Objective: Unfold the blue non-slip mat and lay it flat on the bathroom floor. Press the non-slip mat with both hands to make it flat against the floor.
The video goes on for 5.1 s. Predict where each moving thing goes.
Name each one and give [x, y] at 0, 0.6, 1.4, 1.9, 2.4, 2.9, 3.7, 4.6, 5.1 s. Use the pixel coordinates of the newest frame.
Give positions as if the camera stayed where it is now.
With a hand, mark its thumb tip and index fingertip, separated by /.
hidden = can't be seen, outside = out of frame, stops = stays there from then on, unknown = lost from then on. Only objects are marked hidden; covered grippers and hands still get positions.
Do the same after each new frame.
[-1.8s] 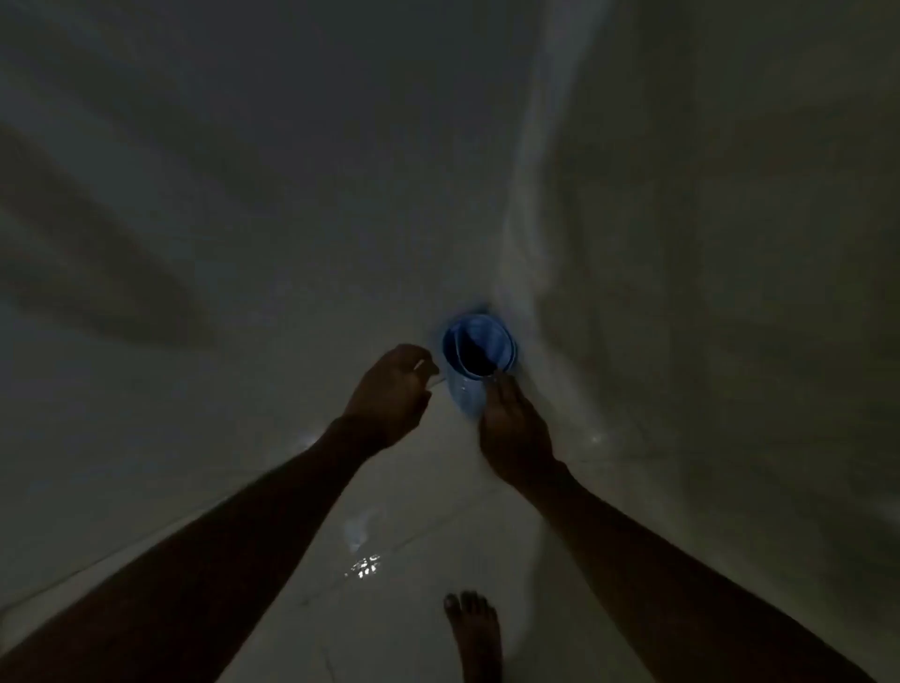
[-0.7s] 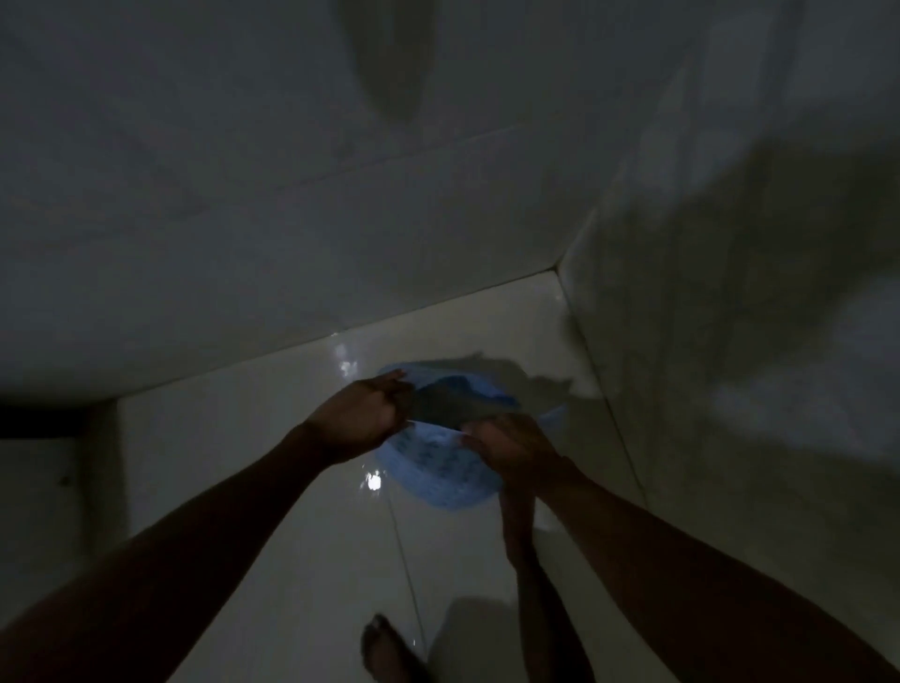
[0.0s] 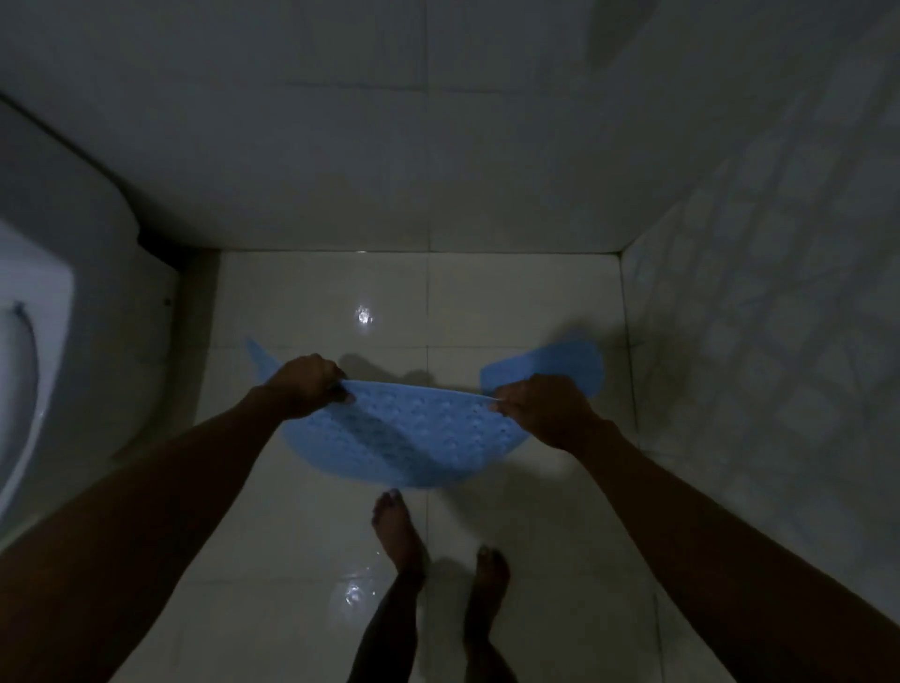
blue non-slip bath mat: [418, 432] [437, 323] [428, 366] [424, 393] [423, 435] stops
left hand: [349, 397]/[342, 391] [376, 332]/[378, 321] [380, 409]/[386, 390] [373, 443]/[384, 422] [386, 446]/[378, 428] [385, 426]/[377, 402] [385, 435]/[377, 411] [382, 441]/[372, 417] [383, 442]/[372, 417]
right hand: [496, 398]/[490, 393] [497, 330]/[490, 318] [480, 412]/[474, 394] [492, 444]/[477, 421] [471, 438]/[471, 418] [468, 436]/[473, 413] [470, 443]/[472, 419] [468, 447]/[471, 425] [469, 450]/[472, 428]

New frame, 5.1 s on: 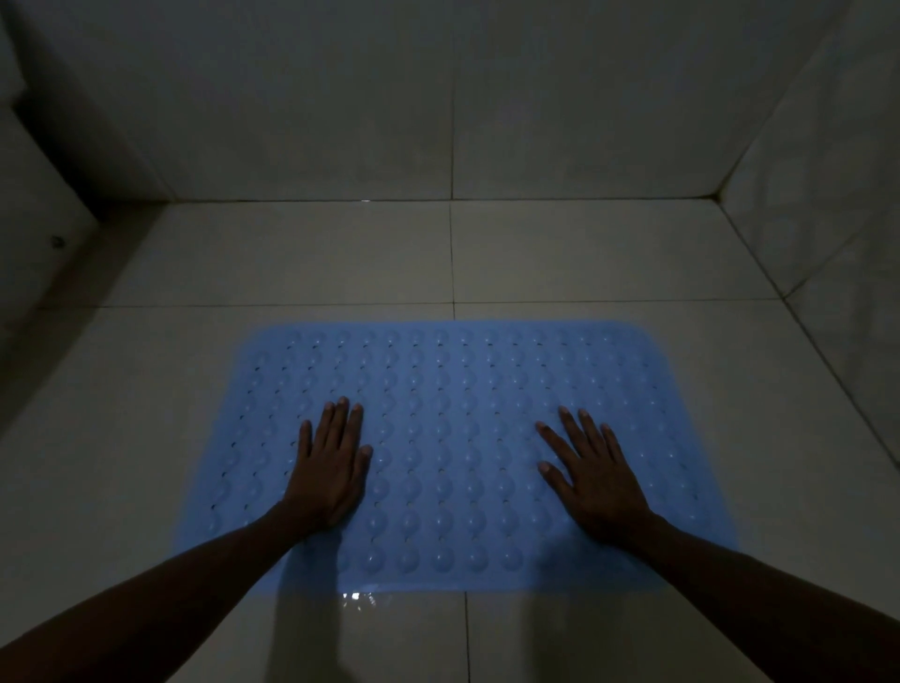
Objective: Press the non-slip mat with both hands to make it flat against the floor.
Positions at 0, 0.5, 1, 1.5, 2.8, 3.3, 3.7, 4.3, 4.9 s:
left hand: [367, 443]/[351, 402] [287, 389]/[279, 390] [269, 346]/[251, 367] [268, 357]/[241, 360] [266, 361]/[216, 324] [262, 380]/[217, 330] [264, 380]/[223, 336] [262, 398]/[229, 347] [256, 413]/[229, 350]
right hand: [544, 462]/[544, 419] [470, 403]/[462, 372] [303, 336]/[327, 334] [286, 335]/[335, 330] [285, 358]/[340, 307] [282, 358]/[349, 318] [279, 383]/[349, 319] [269, 390]/[347, 333] [267, 403]/[345, 347]

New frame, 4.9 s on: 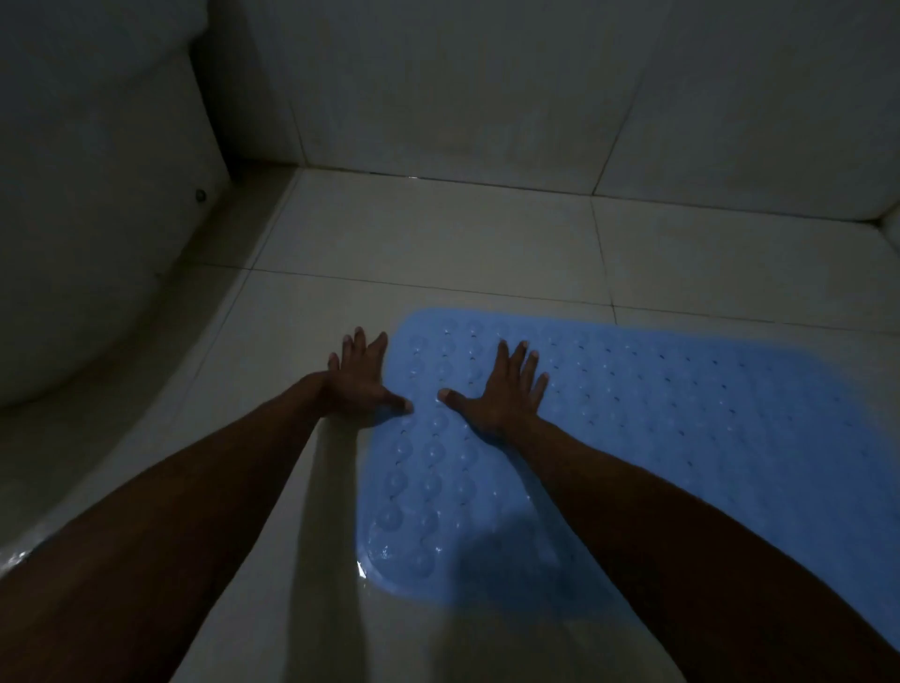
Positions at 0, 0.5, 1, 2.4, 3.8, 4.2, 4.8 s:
left hand: [418, 403]/[380, 331] [415, 415]/[377, 338] [415, 414]/[373, 352] [405, 482]/[369, 376] [401, 511]/[368, 406] [427, 554]/[394, 425] [432, 562]/[394, 434]
right hand: [435, 393]/[508, 342] [432, 426]/[501, 347] [429, 454]/[492, 366] [427, 483]/[486, 401] [440, 542]/[496, 427] [454, 566]/[505, 437] [453, 564]/[517, 447]

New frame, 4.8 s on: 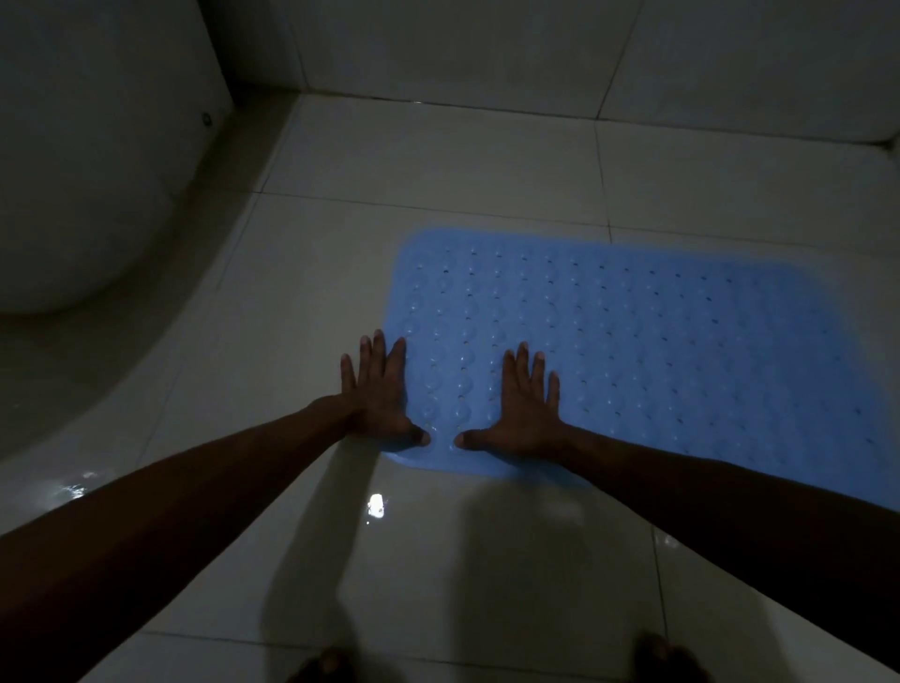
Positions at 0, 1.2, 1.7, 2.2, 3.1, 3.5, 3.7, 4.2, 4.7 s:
left hand: [434, 440]/[400, 337] [464, 410]/[425, 318] [466, 374]/[431, 312] [470, 380]/[432, 309] [467, 359]/[430, 276] [473, 352]/[436, 272] [475, 331]/[439, 272] [476, 330]/[432, 246] [473, 310]/[432, 253]
right hand: [452, 441]/[511, 348] [486, 416]/[530, 333] [490, 413]/[523, 316] [488, 388]/[523, 315] [488, 363]/[542, 304] [490, 361]/[541, 279] [492, 357]/[538, 283] [492, 336]/[543, 271] [496, 314]/[535, 270]

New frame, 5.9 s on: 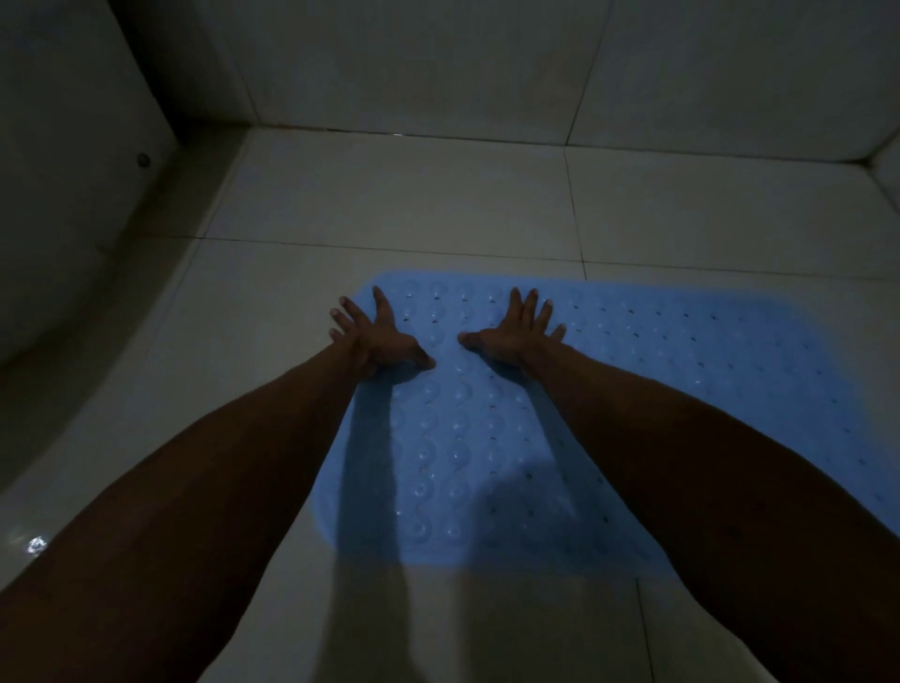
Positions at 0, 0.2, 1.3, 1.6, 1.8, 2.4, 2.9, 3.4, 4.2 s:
left hand: [436, 359]/[369, 290] [442, 338]/[370, 289] [442, 310]/[380, 283] [438, 309]/[363, 270] [442, 310]/[365, 253] [442, 291]/[379, 251] [436, 292]/[378, 244] [495, 289]/[436, 243] [495, 291]/[457, 245]
right hand: [458, 339]/[519, 291] [460, 337]/[520, 278] [463, 318]/[538, 278] [474, 286]/[532, 277] [465, 284]/[534, 275] [465, 292]/[544, 265] [463, 294]/[539, 257] [514, 291]/[565, 262] [518, 291]/[547, 260]

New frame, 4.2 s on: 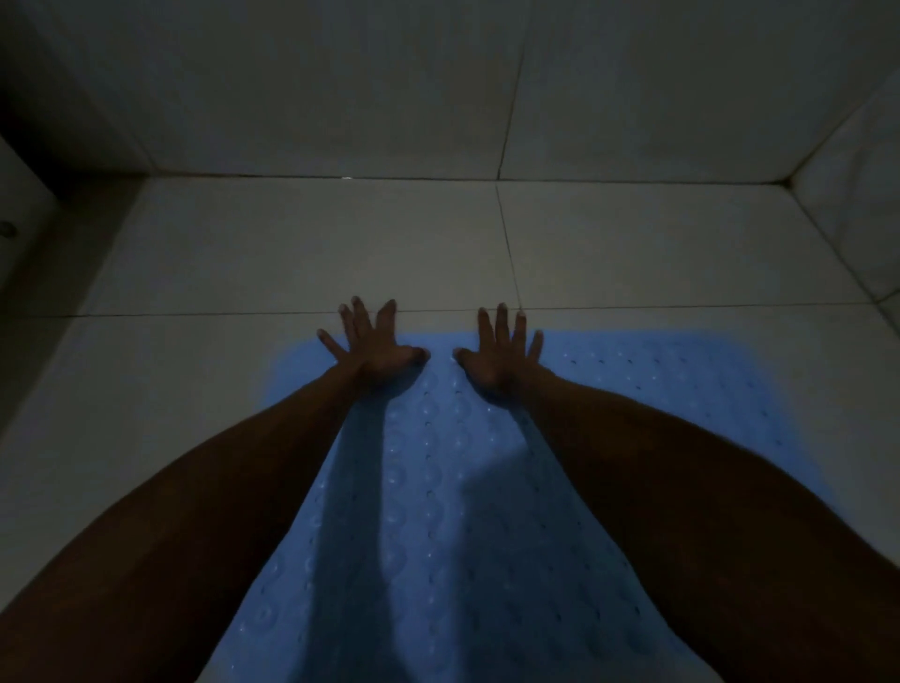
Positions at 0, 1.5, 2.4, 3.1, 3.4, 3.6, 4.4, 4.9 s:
left hand: [430, 350]/[387, 299] [429, 407]/[405, 317] [434, 434]/[406, 333] [433, 438]/[409, 342] [436, 438]/[411, 344] [433, 466]/[414, 356] [438, 470]/[408, 369] [439, 512]/[411, 386]
right hand: [454, 349]/[485, 310] [456, 374]/[491, 321] [457, 406]/[496, 332] [459, 437]/[494, 341] [457, 435]/[494, 342] [461, 455]/[498, 372] [459, 468]/[498, 386] [463, 504]/[502, 391]

